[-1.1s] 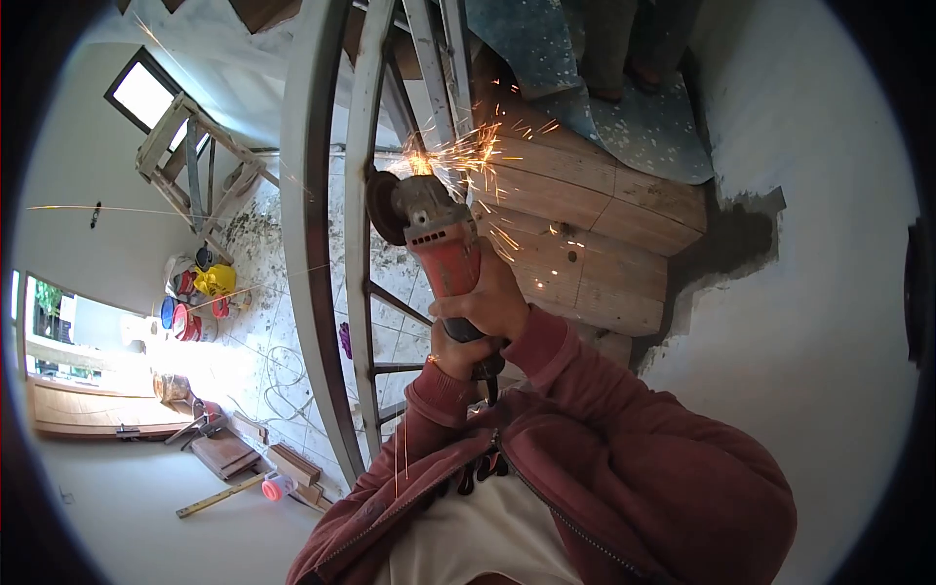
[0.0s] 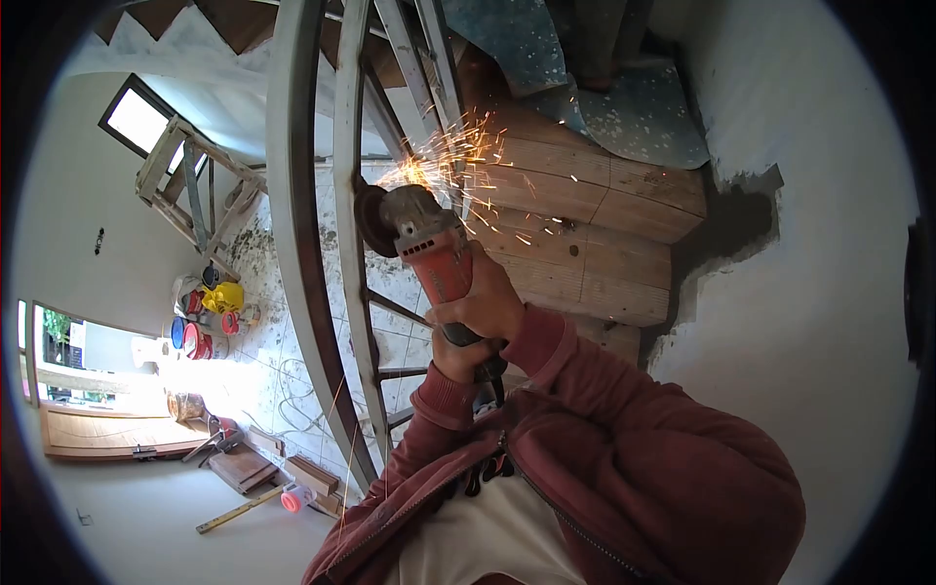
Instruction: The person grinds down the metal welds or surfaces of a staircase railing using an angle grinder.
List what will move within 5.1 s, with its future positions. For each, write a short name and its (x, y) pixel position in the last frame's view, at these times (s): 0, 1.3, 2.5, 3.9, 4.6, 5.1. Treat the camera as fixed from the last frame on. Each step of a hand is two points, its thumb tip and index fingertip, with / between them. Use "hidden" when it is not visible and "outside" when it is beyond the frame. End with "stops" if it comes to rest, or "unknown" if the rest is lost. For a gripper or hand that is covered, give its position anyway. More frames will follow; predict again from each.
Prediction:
red and black angle grinder: (434, 260) (534, 276) (557, 295) (549, 387) (528, 446) (519, 466)
black power cord: (499, 392) (547, 416) (555, 414) (515, 490) (529, 496) (520, 501)
left hand: (490, 340)/(483, 298) (571, 361)/(560, 312) (551, 444)/(536, 414) (516, 524)/(512, 525) (527, 535)/(521, 536) (521, 538)/(515, 540)
right hand: (431, 312)/(453, 252) (524, 317)/(563, 245) (559, 293)/(535, 296) (552, 387)/(536, 381) (531, 452)/(515, 441) (522, 471)/(504, 461)

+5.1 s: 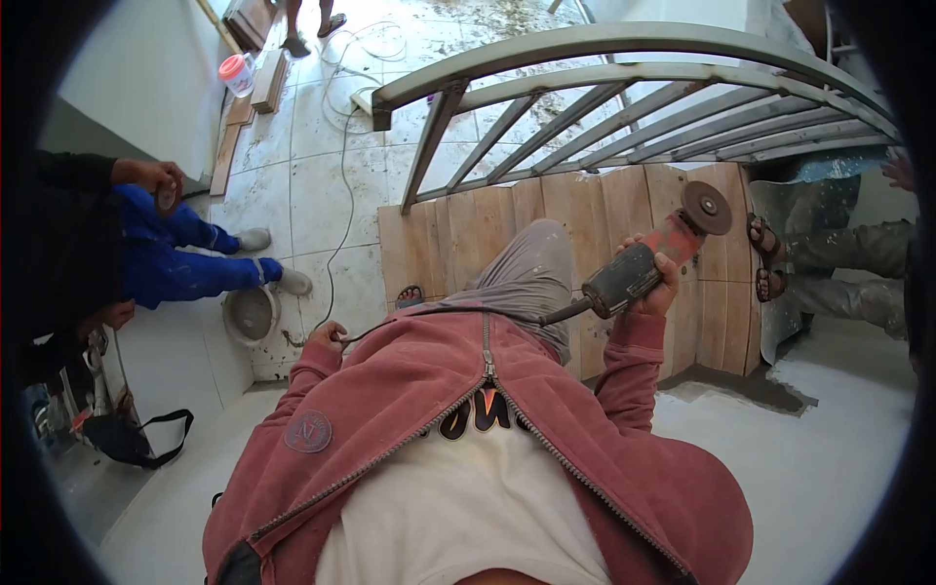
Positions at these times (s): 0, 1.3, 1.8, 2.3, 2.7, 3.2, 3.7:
red and black angle grinder: (655, 254) (634, 203) (437, 232) (411, 265) (436, 262) (465, 287) (428, 260)
black power cord: (417, 313) (407, 139) (339, 157) (339, 199) (353, 199) (371, 247) (362, 152)
left hand: (353, 343)/(343, 336) (342, 64)/(340, 86) (339, 127)/(342, 129) (321, 119)/(332, 117) (341, 77)/(351, 74) (360, 74)/(366, 71) (337, 77)/(338, 76)
right hand: (660, 259)/(639, 235) (619, 201)/(619, 190) (422, 229)/(441, 224) (394, 254)/(415, 251) (411, 258)/(430, 253) (436, 284)/(456, 271) (402, 252)/(427, 244)

